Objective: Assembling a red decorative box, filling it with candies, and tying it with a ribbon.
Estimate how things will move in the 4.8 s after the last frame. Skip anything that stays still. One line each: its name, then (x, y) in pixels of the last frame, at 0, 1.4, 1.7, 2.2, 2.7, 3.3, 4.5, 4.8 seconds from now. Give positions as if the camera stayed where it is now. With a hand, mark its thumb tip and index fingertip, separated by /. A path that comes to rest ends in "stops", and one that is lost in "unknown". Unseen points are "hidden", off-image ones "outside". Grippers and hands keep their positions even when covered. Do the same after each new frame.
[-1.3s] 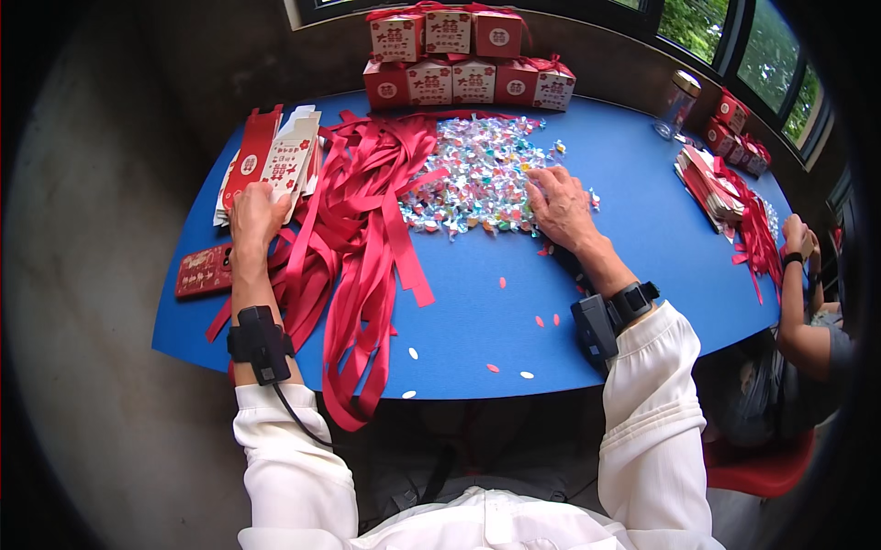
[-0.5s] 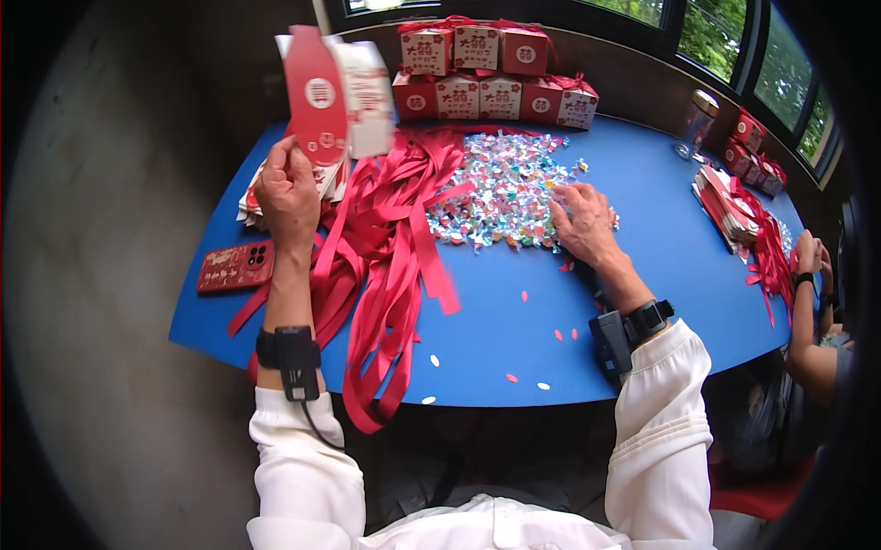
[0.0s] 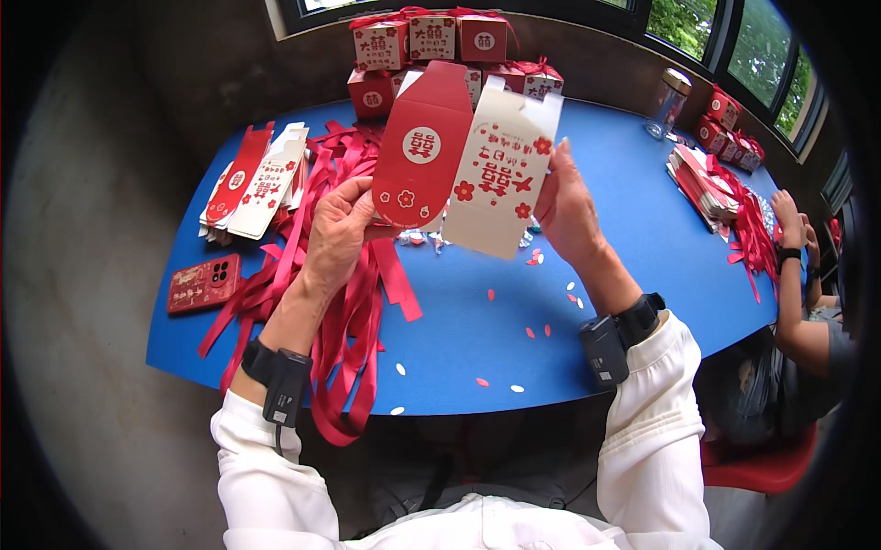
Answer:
red and white decorative candy box: (465, 158) (459, 215) (462, 232) (457, 286) (473, 292) (475, 291) (429, 200) (469, 206)
left hand: (374, 184)/(390, 178) (430, 248)/(441, 189) (443, 269)/(437, 170) (366, 386)/(420, 163) (426, 330)/(413, 147) (390, 231)/(418, 155) (349, 198)/(350, 194) (417, 254)/(411, 242)
right hand: (540, 148)/(507, 139) (487, 237)/(502, 213) (481, 269)/(478, 236) (487, 318)/(484, 286) (510, 325)/(500, 300) (519, 294)/(506, 264) (590, 165)/(592, 144) (464, 272)/(488, 233)

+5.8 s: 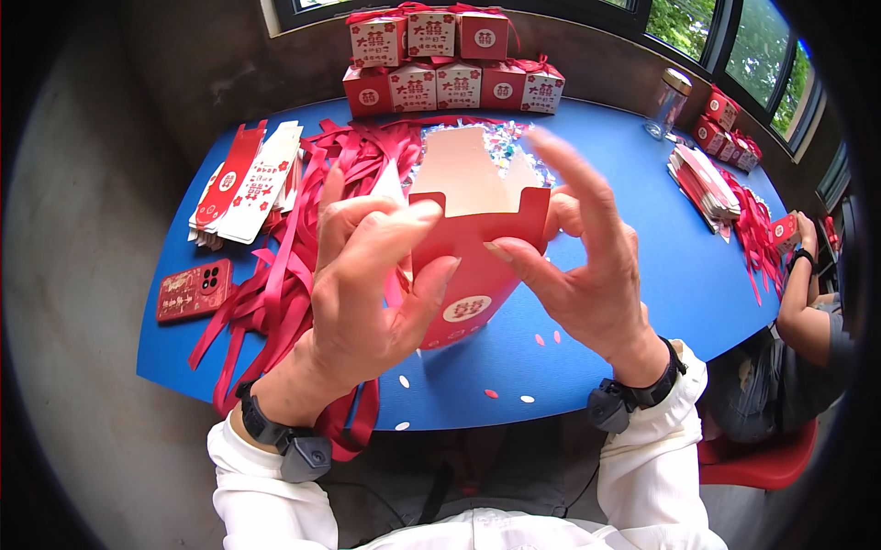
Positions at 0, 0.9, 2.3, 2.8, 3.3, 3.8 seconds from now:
red and white decorative candy box: (471, 241) (463, 233) (484, 242) (492, 244) (513, 255) (516, 276)
left hand: (447, 264)/(435, 218) (456, 269)/(429, 246) (470, 299)/(474, 210) (461, 292)/(492, 226) (474, 310)/(510, 235) (489, 334)/(525, 248)
right hand: (492, 242)/(509, 162) (481, 281)/(500, 238) (497, 283)/(483, 217) (501, 296)/(484, 225) (513, 282)/(500, 204) (516, 261)/(480, 213)

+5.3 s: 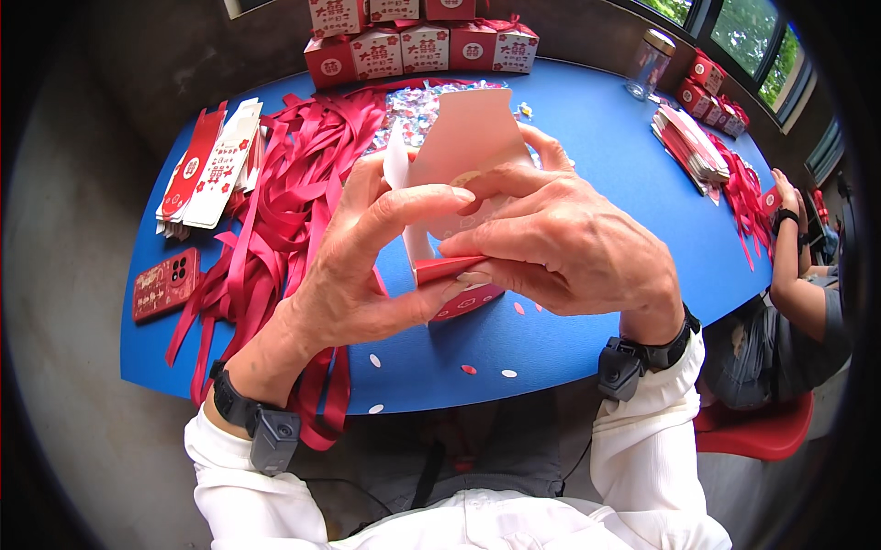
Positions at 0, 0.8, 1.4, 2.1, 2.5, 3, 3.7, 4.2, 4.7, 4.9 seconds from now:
red and white decorative candy box: (461, 220) (452, 212) (447, 214) (444, 213) (454, 221) (462, 229) (473, 221) (468, 242) (481, 244) (486, 245)
left hand: (446, 290)/(462, 201) (446, 281)/(395, 142) (440, 262)/(409, 168) (437, 278)/(412, 188) (432, 280)/(415, 174) (438, 307)/(425, 210) (437, 308)/(400, 133) (455, 341)/(432, 144) (446, 355)/(444, 158) (449, 358)/(448, 161)
right hand: (482, 271)/(457, 250) (481, 244)/(456, 132) (475, 245)/(448, 162) (459, 270)/(431, 114) (488, 163)/(474, 82) (472, 172)/(439, 127) (539, 84)/(467, 134) (458, 204)/(440, 158) (475, 214)/(471, 164) (478, 231)/(482, 177)

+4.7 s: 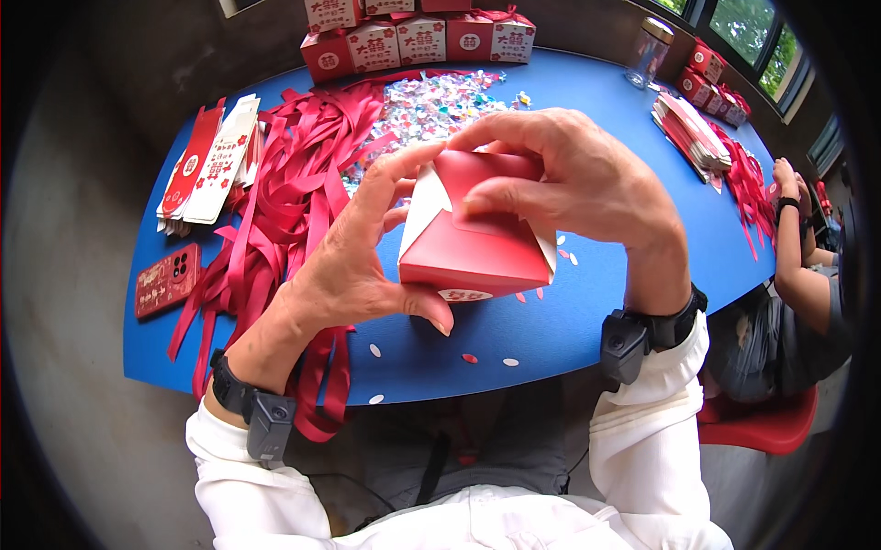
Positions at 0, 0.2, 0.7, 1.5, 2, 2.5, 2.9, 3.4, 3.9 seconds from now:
red and white decorative candy box: (478, 227) (482, 228) (476, 227) (450, 200) (440, 192) (385, 148) (437, 201) (394, 132) (467, 199)
left hand: (445, 341)/(438, 142) (447, 343)/(442, 145) (451, 341)/(443, 145) (445, 317)/(405, 123) (443, 305)/(386, 117) (382, 239)/(310, 94) (404, 227)/(375, 86) (316, 137)/(367, 115) (402, 192)/(380, 130)
right hand: (471, 197)/(466, 148) (474, 214)/(478, 161) (457, 161)/(473, 174) (480, 132)/(459, 136) (458, 124)/(422, 110) (427, 236)/(429, 50) (441, 172)/(420, 100) (499, 101)/(485, 127) (435, 236)/(417, 173)

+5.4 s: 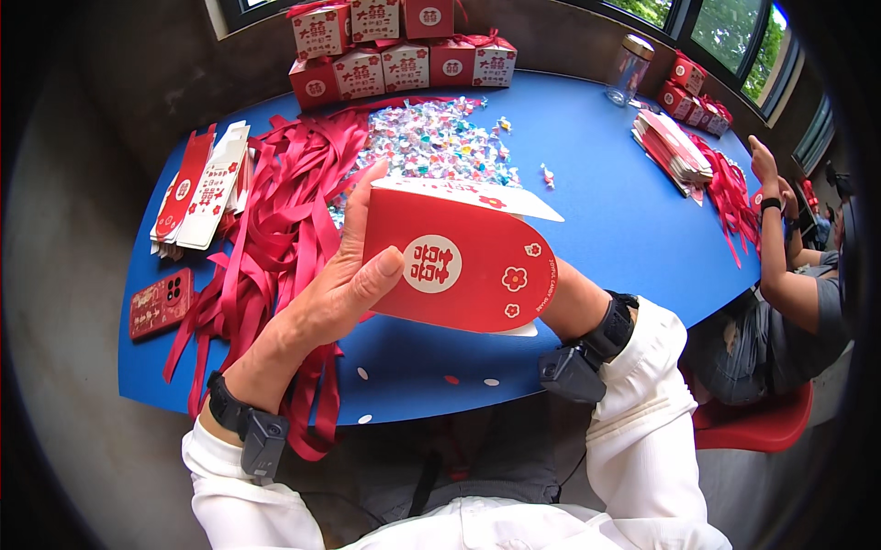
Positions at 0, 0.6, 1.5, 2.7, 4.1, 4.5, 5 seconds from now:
red and white decorative candy box: (458, 256) (449, 254) (411, 197) (434, 238) (425, 260) stops
left hand: (390, 248)/(374, 168) (398, 261)/(375, 154) (373, 207)/(346, 167) (430, 282)/(363, 158) (423, 269)/(421, 252) (411, 264)/(413, 251) (412, 261)/(412, 250)
right hand: (424, 310)/(408, 244) (411, 274)/(396, 216) (484, 136)/(449, 149) (438, 235)/(468, 219) (408, 257)/(416, 236) (430, 268)/(432, 246) (437, 267)/(447, 244)

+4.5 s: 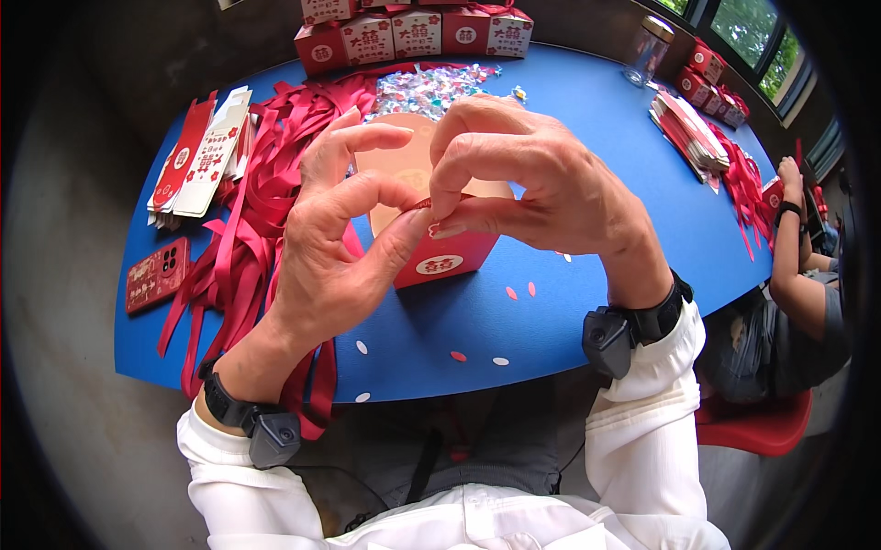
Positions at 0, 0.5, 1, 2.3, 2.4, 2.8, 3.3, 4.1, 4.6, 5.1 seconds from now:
red and white decorative candy box: (438, 213) (435, 218) (430, 211) (429, 205) (429, 207) (426, 207) (424, 207) (436, 201) (436, 197) (448, 178)
left hand: (419, 223)/(422, 208) (420, 221)/(421, 208) (326, 137)/(340, 88) (405, 197)/(395, 196) (404, 193)/(396, 195) (393, 186)/(396, 189) (393, 184)/(397, 181) (384, 183)/(377, 184) (414, 225)/(399, 173) (390, 195)/(384, 190)
right hand: (440, 228)/(445, 200) (450, 221)/(462, 198) (518, 184)/(495, 147) (428, 218)/(436, 190) (426, 217)/(436, 194) (419, 201)/(437, 179) (419, 190)/(442, 186) (431, 190)/(446, 184) (421, 197)/(432, 172) (529, 150)/(555, 152)

